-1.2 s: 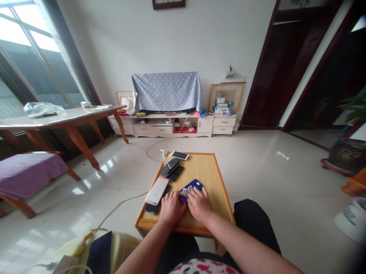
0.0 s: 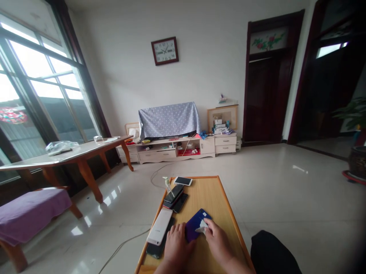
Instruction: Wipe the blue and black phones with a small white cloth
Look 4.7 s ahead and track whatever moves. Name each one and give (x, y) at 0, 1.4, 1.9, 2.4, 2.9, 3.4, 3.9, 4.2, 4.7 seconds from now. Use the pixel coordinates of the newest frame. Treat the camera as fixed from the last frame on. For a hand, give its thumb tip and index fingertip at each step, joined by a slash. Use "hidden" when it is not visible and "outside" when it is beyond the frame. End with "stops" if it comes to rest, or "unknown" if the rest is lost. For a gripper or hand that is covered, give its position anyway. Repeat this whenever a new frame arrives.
blue phone with black screen: (196, 225) hidden (178, 209) (176, 216) (174, 217) (175, 218) (175, 215) (177, 218) (185, 230)
small white cloth: (202, 227) hidden (180, 221) (180, 223) (179, 228) (181, 232) (179, 236) (184, 220) (183, 204)

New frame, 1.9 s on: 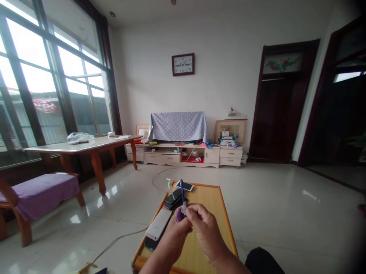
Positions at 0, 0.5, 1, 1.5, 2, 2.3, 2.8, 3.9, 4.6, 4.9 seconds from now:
blue phone with black screen: (183, 201) (180, 206) (179, 207) (179, 208) (179, 206) (181, 209) (186, 218) (175, 208) (176, 211) (175, 211)
small white cloth: (185, 209) (185, 210) (183, 213) (184, 217) (183, 220) (188, 207) (190, 194) (193, 196) (178, 207) (188, 192)
left hand: (194, 215)/(196, 211) (190, 227)/(188, 210) (189, 229)/(185, 211) (188, 231)/(184, 211) (187, 229)/(182, 208) (186, 236)/(181, 208) (187, 247)/(185, 213) (164, 209)/(186, 211) (166, 209)/(184, 213) (166, 210)/(185, 213)
right hand: (190, 209)/(187, 212) (184, 209)/(186, 212) (183, 210)/(185, 213) (183, 211)/(185, 215) (181, 214)/(184, 219) (186, 201)/(189, 204) (190, 192)/(194, 197) (195, 191)/(194, 191) (182, 205)/(178, 205) (188, 196)/(187, 195)

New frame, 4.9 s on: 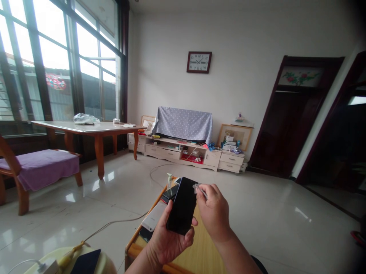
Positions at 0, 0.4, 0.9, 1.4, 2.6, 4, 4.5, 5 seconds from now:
blue phone with black screen: (182, 205) (182, 206) (182, 206) (183, 208) (175, 202) hidden (179, 212) (182, 210)
small white cloth: (198, 189) (188, 194) (177, 205) (175, 201) (171, 207) (189, 198) (189, 204) (187, 209)
left hand: (173, 202)/(192, 209) (174, 203)/(190, 210) (173, 203)/(187, 211) (175, 205)/(187, 214) (166, 199)/(180, 203) unknown
right hand: (198, 192)/(196, 192) (191, 196)/(188, 196) (183, 200)/(182, 202) (180, 198)/(179, 199) (176, 203)/(176, 205) (185, 195)/(188, 198) (185, 199)/(185, 200) (183, 202)/(183, 202)

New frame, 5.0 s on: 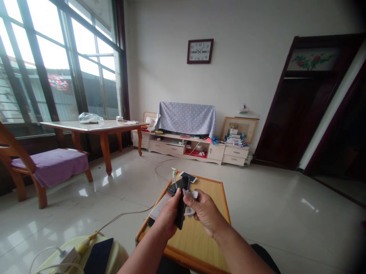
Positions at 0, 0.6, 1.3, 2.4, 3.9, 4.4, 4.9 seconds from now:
blue phone with black screen: (186, 203) (189, 201) (188, 211) (187, 210) (184, 211) (184, 205) (184, 206)
small white cloth: (191, 202) (202, 209) (205, 204) (196, 199) (195, 199) (192, 207) (194, 206)
right hand: (187, 195)/(188, 195) (197, 204)/(199, 210) (203, 205)/(202, 195) (198, 200)/(197, 202) (198, 200)/(197, 202) (197, 207)/(195, 210) (196, 205)/(196, 209)

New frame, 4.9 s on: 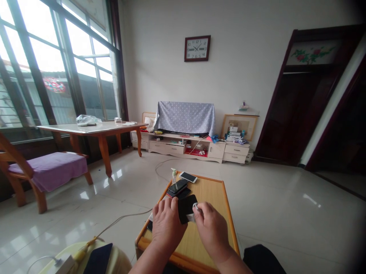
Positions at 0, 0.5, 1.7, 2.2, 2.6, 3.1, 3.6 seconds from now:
blue phone with black screen: (183, 210) (190, 215) (187, 206) (192, 206) (193, 207) (190, 210) (193, 221)
small white cloth: (194, 211) (205, 205) (202, 203) (200, 209) (199, 208) (203, 206) (214, 226)
left hand: (180, 217)/(179, 200) (183, 226)/(188, 204) (191, 216)/(186, 204) (194, 218)/(188, 208) (194, 221)/(188, 210) (190, 224)/(186, 212) (185, 233)/(192, 213)
right hand: (196, 209)/(197, 214) (206, 200)/(209, 206) (202, 202)/(204, 201) (199, 210)/(202, 203) (200, 210)/(202, 211) (201, 209)/(204, 210) (211, 212)/(210, 218)

